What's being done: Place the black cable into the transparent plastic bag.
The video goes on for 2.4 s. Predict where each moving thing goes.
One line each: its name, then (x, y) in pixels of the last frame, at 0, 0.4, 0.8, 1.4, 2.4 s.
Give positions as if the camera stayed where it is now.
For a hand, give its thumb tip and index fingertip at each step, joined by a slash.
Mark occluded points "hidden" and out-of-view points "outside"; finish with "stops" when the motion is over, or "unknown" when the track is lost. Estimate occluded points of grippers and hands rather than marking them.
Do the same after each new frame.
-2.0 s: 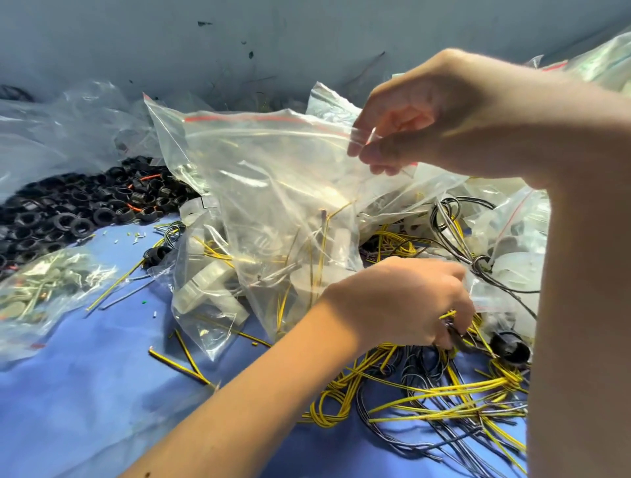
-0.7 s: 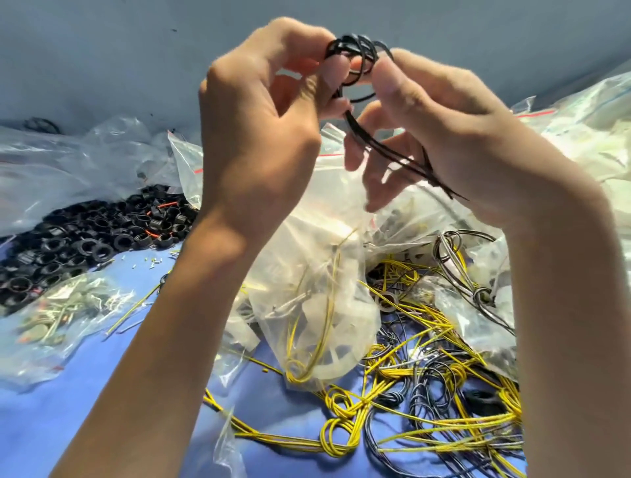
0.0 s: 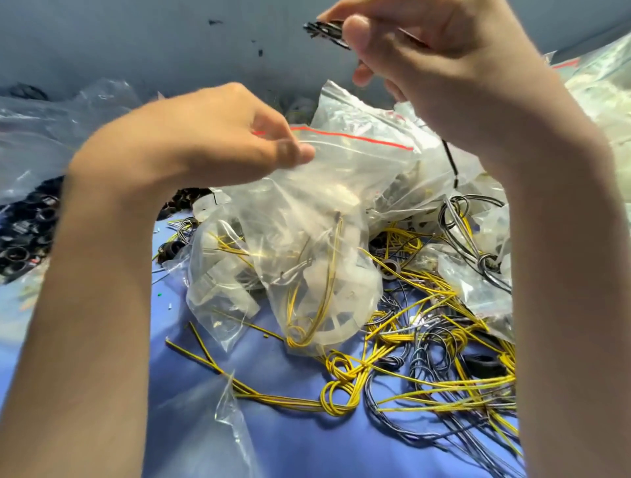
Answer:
large clear zip bag with parts: (315, 241) (321, 249) (323, 238) (317, 226) (331, 198)
knotted black cable: (340, 35) (361, 191) (342, 215) (314, 250) (314, 250)
left hand: (322, 146)/(303, 160) (350, 181)/(332, 138) (398, 194)/(375, 112) (342, 127)/(319, 110) (325, 43)/(301, 58)
right hand: (351, 27)/(332, 47) (322, 171)/(329, 192) (328, 168)/(328, 190) (313, 102)/(335, 137) (370, 75)/(381, 95)

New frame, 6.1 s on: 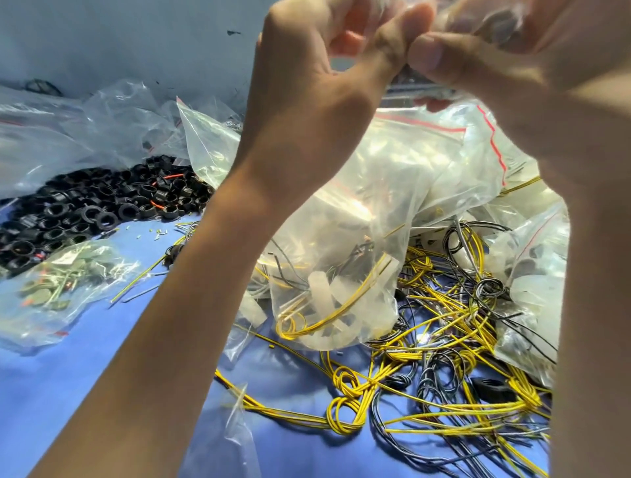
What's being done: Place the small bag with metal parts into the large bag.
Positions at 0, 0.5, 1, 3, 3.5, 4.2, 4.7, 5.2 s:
small bag of metal parts: hidden hidden (390, 55) hidden hidden (353, 255) stops

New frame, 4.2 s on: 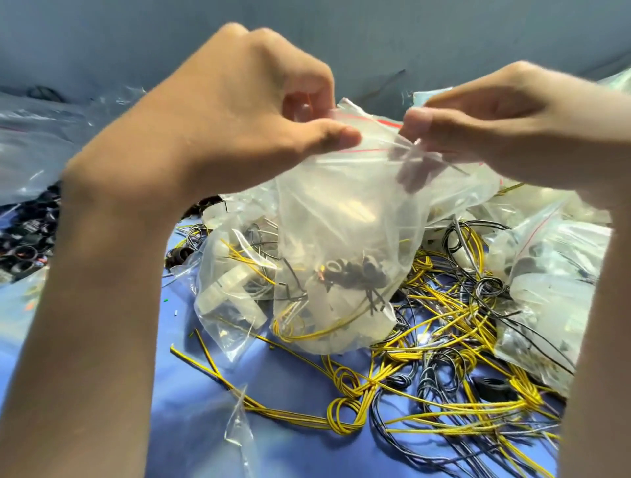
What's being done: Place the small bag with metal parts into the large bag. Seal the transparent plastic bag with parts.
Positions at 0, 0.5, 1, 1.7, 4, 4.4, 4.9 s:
large clear zip bag with parts: (345, 237) (338, 231) (340, 234) (345, 236) (333, 298) (321, 292) (340, 309)
left hand: (372, 139)/(328, 141) (280, 121)/(271, 119) (262, 139)/(256, 109) (271, 141)/(265, 120) unknown
right hand: (380, 121)/(381, 164) (396, 129)/(404, 97) (439, 143)/(445, 145) (426, 140)/(430, 151) unknown

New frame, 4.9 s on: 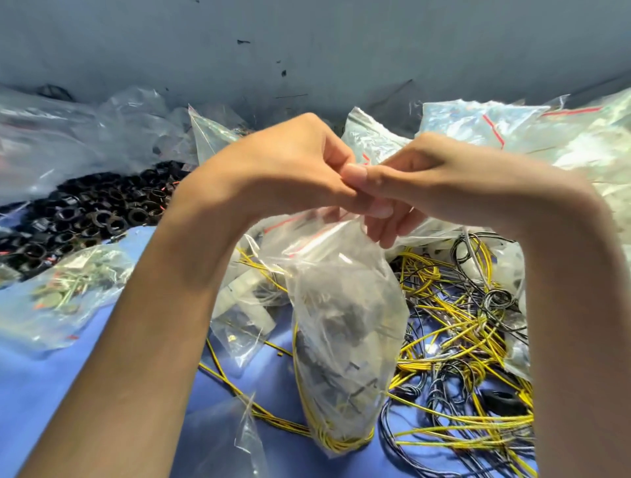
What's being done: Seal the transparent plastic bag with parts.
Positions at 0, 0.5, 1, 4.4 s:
large clear zip bag with parts: (343, 315) (343, 298) (307, 285) hidden
black plastic ring: (405, 307) (402, 305) (400, 304) (312, 364)
left hand: (394, 216)/(343, 215) (383, 169)/(306, 169) (304, 186)/(295, 157) unknown
right hand: (343, 172)/(361, 230) (362, 184)/(395, 209) (393, 308)/(383, 280) unknown

